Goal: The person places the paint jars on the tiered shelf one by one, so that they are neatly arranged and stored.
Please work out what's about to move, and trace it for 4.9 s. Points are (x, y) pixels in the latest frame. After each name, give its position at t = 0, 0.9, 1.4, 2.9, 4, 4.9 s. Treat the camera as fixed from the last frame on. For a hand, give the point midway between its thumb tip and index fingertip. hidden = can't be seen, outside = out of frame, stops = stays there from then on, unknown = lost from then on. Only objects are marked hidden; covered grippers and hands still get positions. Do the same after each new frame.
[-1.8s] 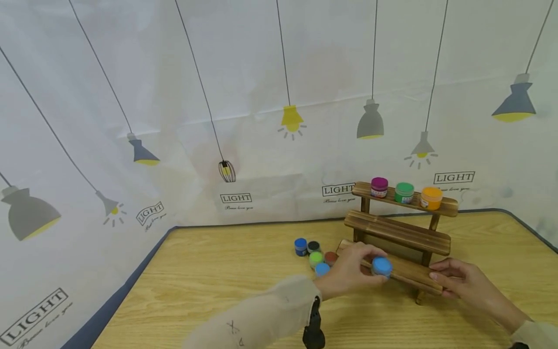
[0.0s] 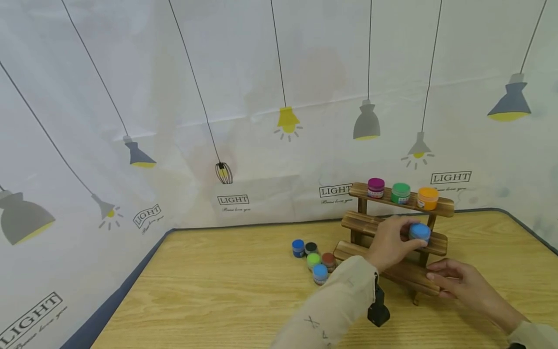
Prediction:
light blue paint jar: (320, 273) (320, 273) hidden (320, 273) (315, 281) (311, 284)
left hand: (418, 230) (418, 229) (398, 230) (324, 265) (320, 273) (315, 275)

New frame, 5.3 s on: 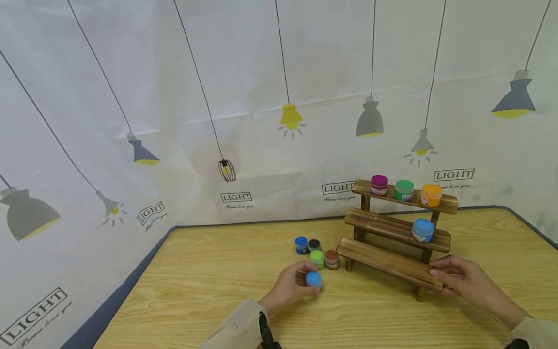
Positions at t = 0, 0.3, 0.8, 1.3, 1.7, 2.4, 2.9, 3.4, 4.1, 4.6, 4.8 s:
light blue paint jar: (314, 281) (315, 280) (316, 272) (334, 272) (354, 262) (383, 229) (390, 225) (396, 224) stops
left hand: (318, 275) (318, 274) (321, 266) (338, 267) (357, 257) (384, 226) (391, 219) (396, 218) (398, 218) (391, 215) (382, 217)

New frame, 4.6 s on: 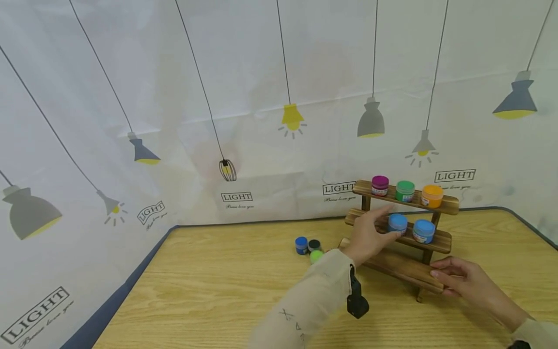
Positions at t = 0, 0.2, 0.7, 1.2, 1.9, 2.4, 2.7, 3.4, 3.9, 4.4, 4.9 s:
dark blue paint jar: (302, 245) (302, 245) (302, 245) (302, 245) (302, 245) (302, 245) (301, 245) (300, 253) (299, 258) (299, 258) (297, 253)
left hand: (391, 216) (382, 217) (358, 227) (320, 221) (298, 230) (302, 234) (303, 236) (303, 243) (304, 250) (303, 251) (302, 246)

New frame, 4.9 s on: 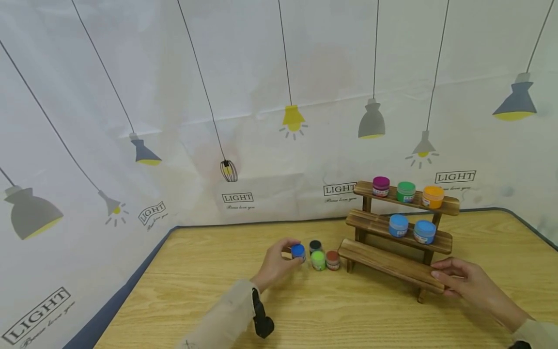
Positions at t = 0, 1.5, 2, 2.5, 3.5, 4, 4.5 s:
dark blue paint jar: (298, 253) (367, 215) (368, 216) (369, 216) stops
left hand: (303, 246) (368, 212) (368, 212) (369, 211) (372, 213) (362, 213) (337, 230)

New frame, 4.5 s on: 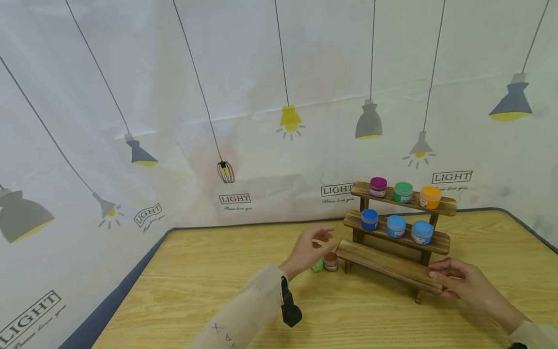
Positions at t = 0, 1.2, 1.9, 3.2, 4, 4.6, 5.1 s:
black paint jar: hidden (313, 246) (311, 248) (300, 259) (300, 260) (297, 261) (327, 264)
left hand: (334, 231) (312, 240) (312, 240) (303, 249) (303, 252) (301, 254) (330, 260)

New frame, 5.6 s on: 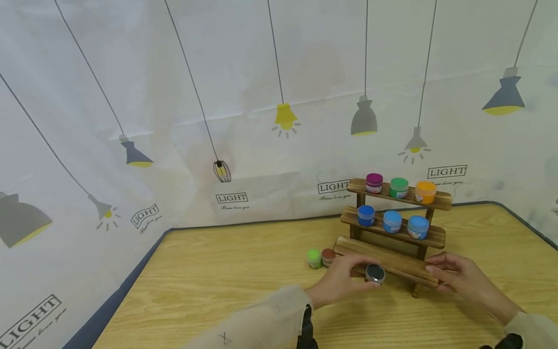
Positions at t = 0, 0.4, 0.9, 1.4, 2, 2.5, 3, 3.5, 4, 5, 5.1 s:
black paint jar: (375, 274) (401, 267) (418, 266) (413, 265) stops
left hand: (377, 269) (402, 263) (417, 260) (411, 259) (411, 258) (411, 257) (395, 253) (364, 252) (332, 248) (317, 249) (316, 249)

